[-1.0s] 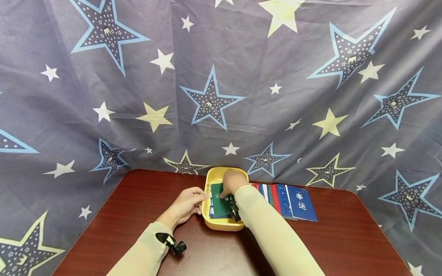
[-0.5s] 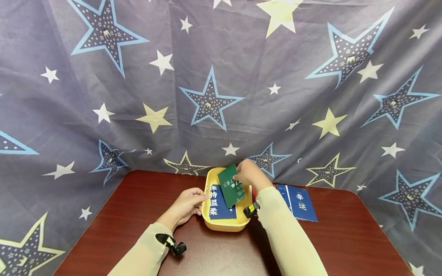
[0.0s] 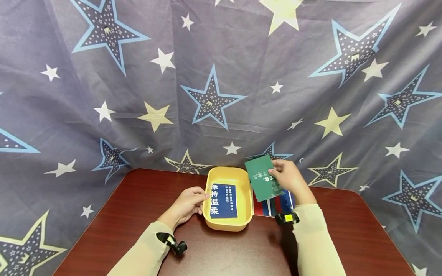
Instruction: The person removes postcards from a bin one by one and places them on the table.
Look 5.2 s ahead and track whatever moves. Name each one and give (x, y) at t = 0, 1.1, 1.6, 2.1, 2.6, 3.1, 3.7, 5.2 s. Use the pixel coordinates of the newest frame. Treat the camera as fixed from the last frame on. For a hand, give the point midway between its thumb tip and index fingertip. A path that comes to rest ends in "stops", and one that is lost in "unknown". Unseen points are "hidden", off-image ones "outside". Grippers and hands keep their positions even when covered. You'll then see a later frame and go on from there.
green postcard: (264, 178) (313, 198) (310, 201) (308, 204) stops
blue postcard with a column of large characters: (223, 201) (223, 201) (223, 201) (223, 201) (223, 201) (223, 201) (223, 201) (239, 186)
right hand: (263, 165) (310, 188) unknown

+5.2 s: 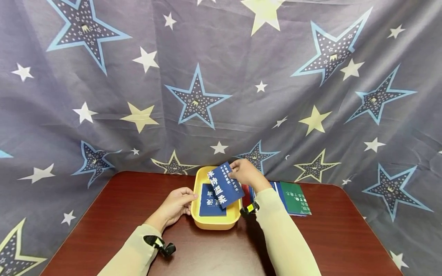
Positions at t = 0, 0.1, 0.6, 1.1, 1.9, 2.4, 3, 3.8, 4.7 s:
blue postcard with a column of large characters: (226, 185) (232, 182) (257, 178) (279, 175) (299, 192) (299, 195) (298, 199) stops
right hand: (225, 173) (230, 169) (255, 164) (279, 163) (299, 181) unknown

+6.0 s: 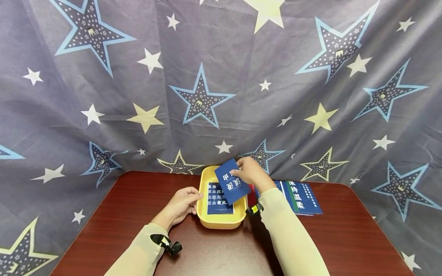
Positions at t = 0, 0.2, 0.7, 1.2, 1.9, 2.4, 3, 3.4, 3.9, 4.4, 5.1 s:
blue postcard with four large characters: (232, 182) (241, 178) (258, 177) (300, 171) (306, 193) (304, 197) stops
right hand: (229, 169) (236, 169) (254, 167) (300, 163) (305, 185) (305, 190) (291, 172) (256, 170) (218, 180) (212, 188) (217, 186)

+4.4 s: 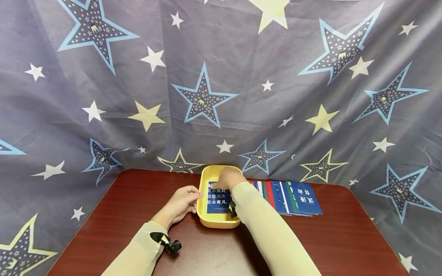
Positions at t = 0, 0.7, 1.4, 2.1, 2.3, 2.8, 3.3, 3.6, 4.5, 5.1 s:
blue postcard with four lines of text: (220, 198) (222, 195) (229, 185) (246, 176) (249, 176) (277, 170) (302, 185) (308, 189) (305, 197) (307, 198)
right hand: (212, 187) (217, 185) (228, 173) (245, 166) (249, 164) (276, 158) (303, 171) (310, 175) (309, 191) (297, 172)

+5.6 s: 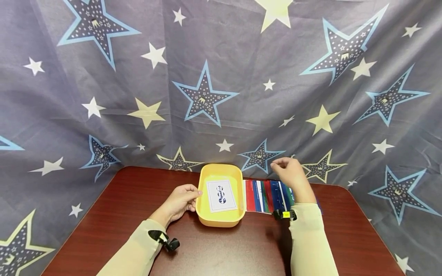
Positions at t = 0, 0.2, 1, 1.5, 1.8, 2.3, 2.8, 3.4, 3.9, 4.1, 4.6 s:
white postcard: (222, 195) (222, 195) (222, 195) (220, 196) (220, 194) (226, 184) (255, 181) (294, 184) (311, 193) (312, 194) (310, 198)
right hand: (266, 164) (250, 167) (213, 179) (211, 187) (216, 181) (224, 168) (250, 163) (291, 169) (315, 181) (316, 182) (314, 191)

